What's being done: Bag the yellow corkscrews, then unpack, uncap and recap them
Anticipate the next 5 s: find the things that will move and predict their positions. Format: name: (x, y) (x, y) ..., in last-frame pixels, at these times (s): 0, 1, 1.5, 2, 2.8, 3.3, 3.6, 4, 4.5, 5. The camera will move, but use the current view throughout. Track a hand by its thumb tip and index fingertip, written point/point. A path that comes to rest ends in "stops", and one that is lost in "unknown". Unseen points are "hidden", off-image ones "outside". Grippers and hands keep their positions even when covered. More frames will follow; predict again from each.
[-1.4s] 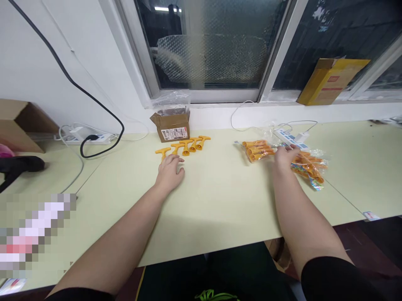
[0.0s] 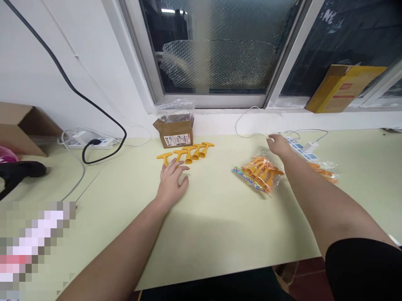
clear bag filled with yellow corkscrews: (259, 174) (267, 164) (273, 163) stops
clear plastic bag with colorful header: hidden (194, 171) (209, 192) (213, 183) (209, 199) (204, 187) (212, 197) (212, 195) (216, 168) (215, 182)
left hand: (186, 178)/(190, 171) (192, 181)/(194, 174) (199, 190)/(202, 186) (202, 184)/(197, 177) (196, 188)/(193, 174) (187, 171)/(184, 169) (196, 178)/(192, 176) (191, 173)/(189, 175) (184, 174)/(185, 172) (192, 198)/(199, 190)

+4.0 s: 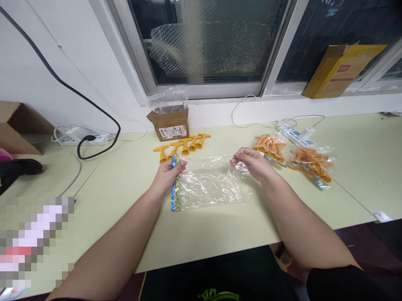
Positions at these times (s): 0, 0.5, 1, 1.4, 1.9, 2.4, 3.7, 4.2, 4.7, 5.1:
clear plastic bag with colorful header: (207, 181) (209, 153) (211, 169) (210, 174) (208, 183) (207, 184) (202, 186) stops
yellow T-shaped corkscrew: (201, 140) (201, 140) (201, 140) (201, 140) (201, 140) (201, 140) (201, 140) (200, 144) (210, 153) (232, 152)
left hand: (186, 162)/(185, 165) (179, 163)/(180, 161) (188, 187)/(195, 179) (193, 180)/(191, 186) (201, 183)/(208, 173) (201, 181)/(208, 170) (202, 191)/(203, 170) (200, 192)/(202, 170) (199, 189)/(200, 169) (197, 184)/(199, 169)
right hand: (235, 155)/(238, 159) (248, 153)/(247, 154) (230, 162)/(230, 164) (232, 163)/(235, 165) (221, 187)/(213, 186) (204, 202)/(198, 175) (214, 156)/(205, 147) (209, 155)/(203, 153) (211, 156)/(212, 149) (239, 160)/(238, 160)

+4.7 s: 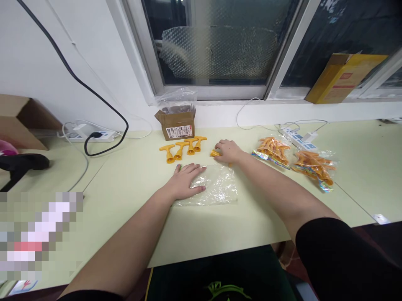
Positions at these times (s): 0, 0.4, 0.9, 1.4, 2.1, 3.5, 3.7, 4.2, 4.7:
clear plastic bag with colorful header: (209, 186) (209, 186) (209, 182) (210, 183) (195, 183) (201, 188) (204, 189) (207, 185) (213, 173)
yellow T-shaped corkscrew: (216, 153) (238, 153) (232, 173) (229, 174) (222, 174) (201, 179) (200, 178) (201, 177) (212, 164)
left hand: (205, 188)/(206, 169) (204, 183)/(205, 169) (204, 181)/(206, 168) (206, 184)/(207, 168) (212, 181)/(219, 181) (224, 190)/(228, 188) (229, 192)/(232, 191) (225, 192)/(233, 190) (211, 180)/(208, 161)
right hand: (216, 157)/(217, 150) (244, 161)/(243, 161) (240, 175)/(237, 174) (236, 175)/(234, 173) (225, 168)/(228, 164) (220, 185)/(219, 184) (219, 193)/(217, 192) (216, 184)/(214, 181) (220, 175)/(220, 166)

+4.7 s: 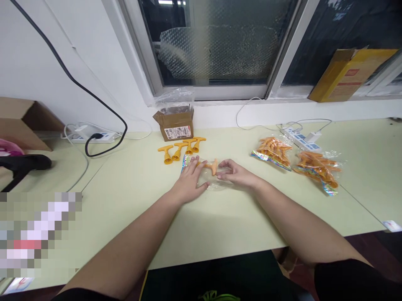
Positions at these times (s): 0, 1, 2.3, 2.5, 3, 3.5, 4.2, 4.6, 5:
clear plastic bag with colorful header: (209, 175) (212, 183) (213, 181) (214, 180) (215, 179) (221, 181) stops
yellow T-shaped corkscrew: (209, 166) (212, 175) (218, 170) stops
yellow T-shaped corkscrew: (197, 145) (197, 145) (197, 145) (197, 145) (197, 145) (198, 142) (221, 165) (226, 165) (222, 165)
left hand: (209, 182)/(206, 162) (215, 198)/(207, 161) (195, 165)/(191, 157) (192, 162)/(192, 155) (187, 157)/(186, 154) (201, 147)/(201, 147) (217, 172)/(215, 166) (215, 172)/(215, 173) (215, 172)/(212, 170)
right hand: (217, 177)/(218, 167) (228, 190)/(213, 174) (211, 182)/(212, 163) (212, 182)/(213, 163) (212, 183)/(213, 163) (220, 171)/(219, 154) (231, 162)/(230, 161) (233, 157)/(230, 160) (231, 163)/(232, 167)

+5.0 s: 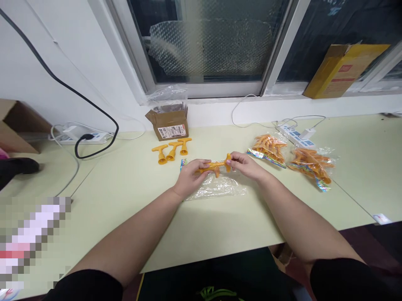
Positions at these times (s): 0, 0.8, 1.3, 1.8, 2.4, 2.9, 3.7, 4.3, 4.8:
clear plastic bag with colorful header: (214, 182) (212, 180) (210, 180) (210, 180) (210, 180) (210, 181) (208, 176) stops
yellow T-shaped corkscrew: (217, 165) (243, 167) (245, 167) (247, 171) (229, 168) (213, 176) (212, 173) (210, 170) (209, 169)
left hand: (210, 172)/(207, 169) (209, 173)/(209, 165) (206, 170)/(208, 165) (204, 169)/(207, 166) (202, 166)/(205, 168) (206, 168)/(209, 170) (211, 176)/(214, 165) (209, 172)/(210, 162) (208, 173)/(209, 162)
right hand: (226, 162)/(227, 166) (247, 159)/(250, 155) (246, 158)/(249, 155) (247, 161)/(248, 157) (237, 162)/(235, 160) (222, 180)/(220, 172) (221, 186)/(214, 172) (221, 181)/(211, 166) (222, 181)/(211, 176)

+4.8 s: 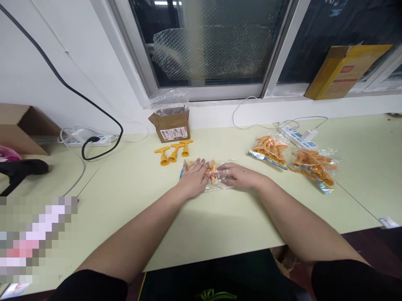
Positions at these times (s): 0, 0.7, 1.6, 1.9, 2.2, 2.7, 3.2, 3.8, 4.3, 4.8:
clear plastic bag with colorful header: (209, 176) (204, 173) (203, 171) (210, 173) (210, 176) (211, 181) (210, 179) (208, 176) (211, 181) (214, 184)
yellow T-shaped corkscrew: (211, 170) (211, 170) (211, 170) (205, 169) (205, 173) (204, 182) (204, 181) (205, 178) (208, 182) (210, 185)
yellow T-shaped corkscrew: (210, 171) (200, 160) (200, 160) (206, 163) (206, 164) (205, 167) (207, 170) (208, 167) (208, 172) (211, 175)
yellow T-shaped corkscrew: (185, 148) (185, 146) (242, 151) (233, 163) (231, 164) (227, 167) (219, 172) (215, 170) (218, 174) (221, 174)
left hand: (209, 174)/(210, 164) (188, 151)/(188, 148) (195, 162)/(195, 155) (198, 165)/(200, 159) (198, 165)/(201, 159) (199, 168)/(204, 162) (198, 166)/(201, 160) (195, 163)/(198, 162) (201, 165)/(202, 166) (203, 168)/(203, 167)
right hand: (223, 182)/(212, 177) (224, 173)/(213, 167) (245, 146)/(250, 146) (237, 158)/(240, 153) (237, 158)/(239, 154) (236, 161)/(236, 157) (228, 174)/(227, 172) (223, 171)/(223, 164) (222, 175)/(223, 174) (229, 178)/(226, 175)

